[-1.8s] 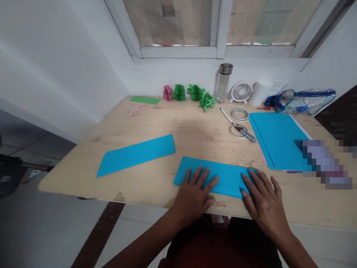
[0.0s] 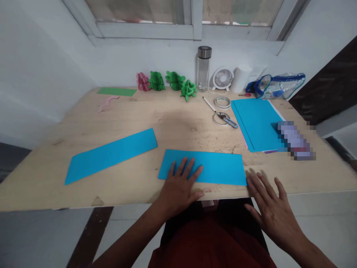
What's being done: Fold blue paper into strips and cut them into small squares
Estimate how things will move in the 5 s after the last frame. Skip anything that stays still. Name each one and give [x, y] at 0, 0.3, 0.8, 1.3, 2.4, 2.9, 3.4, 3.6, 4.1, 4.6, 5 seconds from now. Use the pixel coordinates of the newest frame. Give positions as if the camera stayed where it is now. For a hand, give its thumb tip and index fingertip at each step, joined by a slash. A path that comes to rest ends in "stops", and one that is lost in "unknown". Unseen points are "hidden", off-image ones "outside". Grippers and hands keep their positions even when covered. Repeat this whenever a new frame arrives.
folded blue paper strip: [202, 167] [204, 167] [205, 167] [202, 166] [123, 155] [120, 149] [118, 145] stops
blue paper sheet: [259, 124] [259, 124] [259, 124] [259, 124] [259, 124] [259, 124] [261, 123] [262, 122] [267, 120] [264, 119] [265, 117]
left hand: [200, 191]/[202, 169] [201, 192]/[202, 168] [190, 201]/[189, 174] [177, 192]/[182, 175] [90, 182]/[100, 171] unknown
right hand: [247, 202]/[247, 180] [213, 204]/[210, 183] [215, 203]/[210, 183] [216, 200]/[213, 179] [206, 189]/[200, 171] [253, 146]/[256, 138] [255, 142]/[257, 144] [259, 140]/[258, 146] [280, 130]/[277, 133] [265, 140]/[261, 143] [270, 140]/[266, 136]

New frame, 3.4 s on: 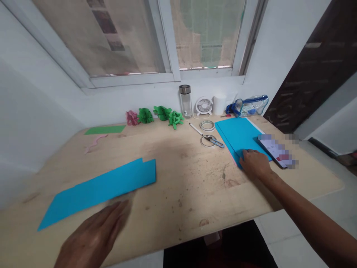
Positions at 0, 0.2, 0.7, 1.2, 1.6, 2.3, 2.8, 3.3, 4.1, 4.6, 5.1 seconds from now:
blue paper sheet: [242, 139] [243, 139] [246, 137] [243, 137] [244, 134] [245, 140] [246, 150] [234, 173] [230, 182] [218, 194] [225, 235]
smartphone: [276, 151] [276, 151] [276, 151] [276, 151] [276, 151] [270, 147] [283, 144] [283, 144] [286, 144] [289, 146] [289, 146]
right hand: [242, 157]/[245, 159] [245, 155]/[246, 161] [259, 144]/[258, 146] [248, 155]/[247, 157] [253, 153]/[250, 150] [268, 155]/[276, 137] [279, 150]/[290, 135] [279, 148]/[289, 135] [282, 146]/[295, 132] [234, 240]/[219, 220] outside/[266, 255]

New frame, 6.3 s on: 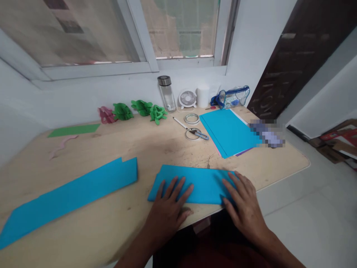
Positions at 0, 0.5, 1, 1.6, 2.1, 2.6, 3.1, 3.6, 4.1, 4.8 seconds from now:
blue paper sheet: [196, 185] [196, 186] [195, 190] [196, 191] [196, 193] [196, 193] [193, 188] [194, 189] [194, 189] [197, 190]
left hand: [188, 208]/[193, 189] [190, 212]/[195, 187] [189, 214]/[192, 194] [190, 220]/[191, 198] [191, 220]/[192, 201] [183, 214]/[186, 204] [179, 213]/[184, 203] [176, 213]/[170, 189] [176, 217]/[171, 190] [176, 217]/[173, 191]
right hand: [226, 198]/[222, 180] [221, 203]/[216, 188] [213, 199]/[207, 180] [216, 201]/[209, 185] [217, 205]/[212, 189] [217, 207]/[209, 190] [215, 203]/[205, 190] [217, 203]/[206, 191] [217, 203]/[206, 192] [206, 209]/[196, 197]

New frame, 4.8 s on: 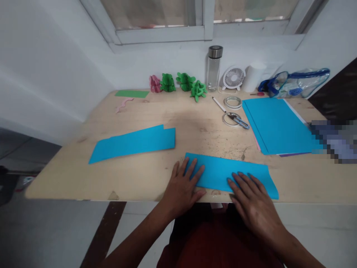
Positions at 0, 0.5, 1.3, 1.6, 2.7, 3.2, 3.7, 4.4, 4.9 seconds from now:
blue paper sheet: [229, 176] [230, 175] [226, 178] [227, 178] [219, 186] [214, 183] [202, 181] [126, 142] [129, 143]
left hand: [203, 190]/[204, 168] [205, 194]/[204, 168] [223, 222]/[220, 188] [189, 210]/[187, 183] [184, 204]/[191, 198] [194, 196]/[197, 191] [202, 187]/[206, 179] [122, 151]/[133, 146] [151, 160]/[160, 152]
right hand: [234, 196]/[227, 182] [222, 212]/[218, 190] [266, 214]/[261, 197] [266, 213]/[260, 196] [256, 213]/[248, 202] unknown

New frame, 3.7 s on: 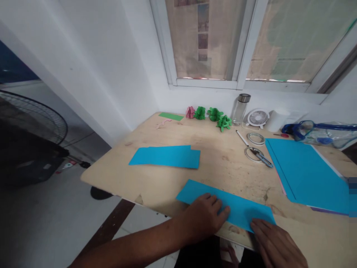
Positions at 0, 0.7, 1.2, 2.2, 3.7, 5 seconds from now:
blue paper sheet: [226, 207] [163, 155] stops
blue paper sheet: [310, 176] [310, 176] [310, 170] [278, 222] [255, 213] [252, 213]
left hand: [222, 215]/[227, 208] [158, 161]/[166, 159] [181, 175]/[189, 170] [238, 211]/[238, 215] [235, 237]/[240, 212] [235, 238]/[239, 209]

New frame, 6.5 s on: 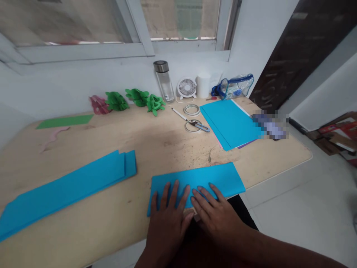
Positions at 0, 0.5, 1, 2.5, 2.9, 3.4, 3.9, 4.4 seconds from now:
blue paper sheet: [195, 188] [194, 188] [196, 186] [175, 156] stops
left hand: [187, 210]/[189, 189] [187, 209]/[188, 188] [188, 208]/[190, 189] [158, 190]/[153, 171] [144, 194]/[143, 174] [148, 198]/[148, 177] [144, 197]/[146, 179] [143, 193]/[148, 176]
right hand: [198, 220]/[190, 202] [238, 209]/[230, 190] [214, 211]/[204, 198] [188, 176]/[180, 161] [183, 179]/[174, 166] [208, 178]/[204, 161] [213, 175]/[211, 157] [216, 173]/[213, 158]

